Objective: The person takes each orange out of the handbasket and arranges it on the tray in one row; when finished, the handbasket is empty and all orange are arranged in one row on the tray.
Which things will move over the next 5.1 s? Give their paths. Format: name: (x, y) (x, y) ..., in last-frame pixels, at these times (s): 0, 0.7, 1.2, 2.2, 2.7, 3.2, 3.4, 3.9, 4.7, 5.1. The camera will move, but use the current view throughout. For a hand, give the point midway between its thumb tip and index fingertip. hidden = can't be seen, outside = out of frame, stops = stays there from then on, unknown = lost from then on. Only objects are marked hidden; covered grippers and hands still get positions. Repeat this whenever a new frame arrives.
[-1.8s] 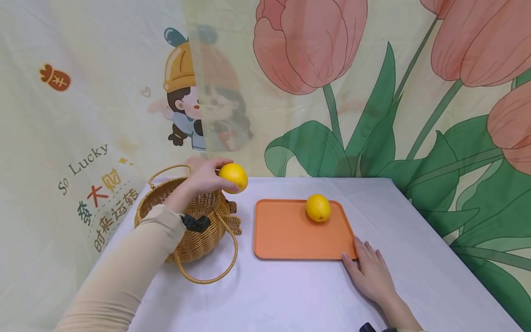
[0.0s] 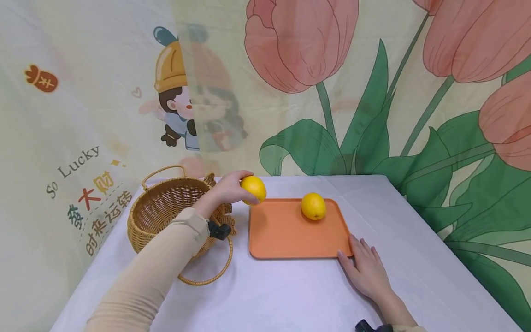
yellow-orange orange: (253, 190) (258, 192) (259, 194) (262, 197) (264, 198) (264, 198) (265, 198) (268, 198) (276, 201) (279, 203)
left hand: (254, 187) (259, 190) (261, 192) (264, 196) (266, 197) (266, 197) (267, 197) (270, 198) (278, 200) (279, 202)

